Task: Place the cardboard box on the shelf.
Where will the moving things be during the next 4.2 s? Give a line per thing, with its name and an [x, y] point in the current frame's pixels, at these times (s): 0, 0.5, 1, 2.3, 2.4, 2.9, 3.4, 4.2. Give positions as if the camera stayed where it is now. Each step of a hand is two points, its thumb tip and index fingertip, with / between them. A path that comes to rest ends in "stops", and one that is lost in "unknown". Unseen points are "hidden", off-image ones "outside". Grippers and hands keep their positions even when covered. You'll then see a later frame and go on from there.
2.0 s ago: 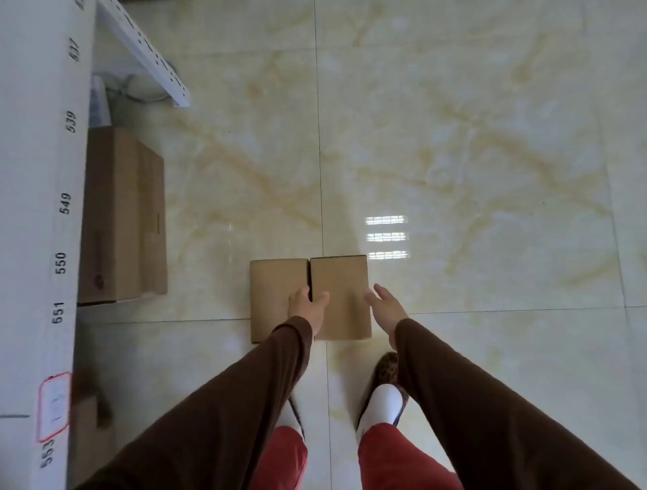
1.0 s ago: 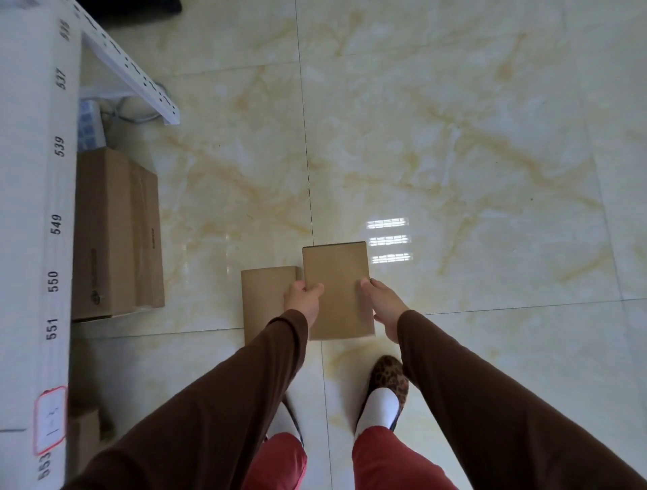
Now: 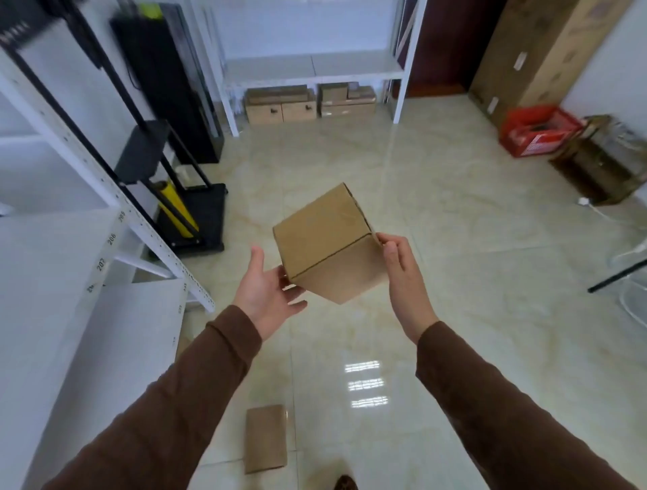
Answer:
small brown cardboard box with shipping label: [330, 243] [350, 211] [337, 111] outside outside outside outside outside
left hand: [256, 245]/[308, 265] [299, 215]/[326, 221] [309, 137]/[306, 137] outside outside outside outside outside
right hand: [388, 243]/[374, 239] [414, 171]/[385, 187] [372, 127]/[364, 140] outside/[308, 5] outside outside outside outside

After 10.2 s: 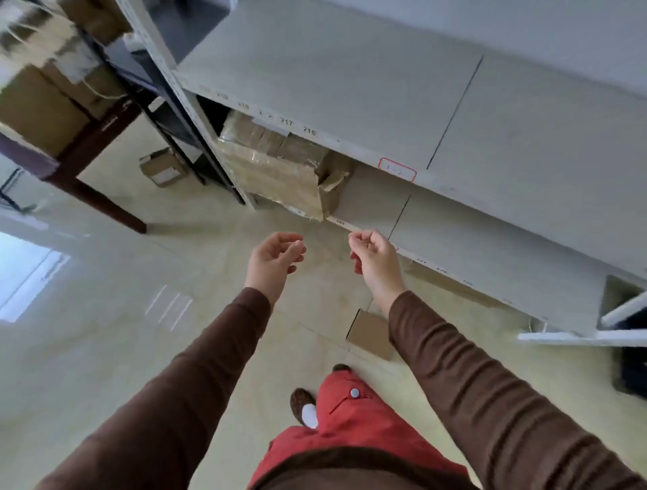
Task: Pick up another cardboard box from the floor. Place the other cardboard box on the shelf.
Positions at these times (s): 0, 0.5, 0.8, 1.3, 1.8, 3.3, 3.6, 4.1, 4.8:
small brown cardboard box with shipping label: [371, 334] [371, 334] [371, 334] [371, 334] [371, 334] outside outside hidden hidden
left hand: [298, 243]/[302, 242] [361, 222]/[366, 220] [392, 251]/[396, 252] [373, 292]/[377, 292] [372, 315]/[378, 307] [554, 447]/[593, 442] outside unknown
right hand: [353, 238]/[351, 242] [403, 248]/[399, 249] [416, 299]/[416, 296] [382, 336]/[384, 338] [373, 344]/[373, 354] outside unknown

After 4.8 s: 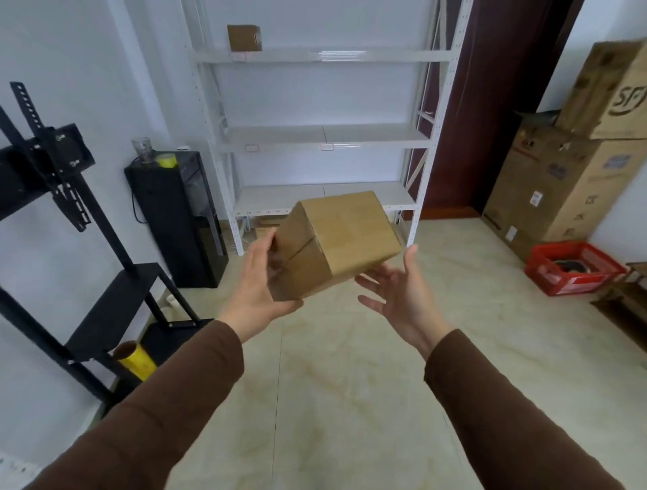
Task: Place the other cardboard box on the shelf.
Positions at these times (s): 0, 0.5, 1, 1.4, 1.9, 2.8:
small brown cardboard box with shipping label: [332, 245] [289, 191] [281, 145] [276, 131] [252, 120] [257, 116]
left hand: [306, 303]/[279, 229] [265, 216]/[261, 176] [259, 157]/[265, 157] [264, 137]/[268, 140] [241, 124]/[244, 132] [248, 118]/[249, 122]
right hand: [412, 244]/[359, 256] [339, 166]/[314, 190] [308, 156]/[298, 155] [296, 138]/[291, 143] [268, 125]/[268, 131] [268, 120]/[266, 123]

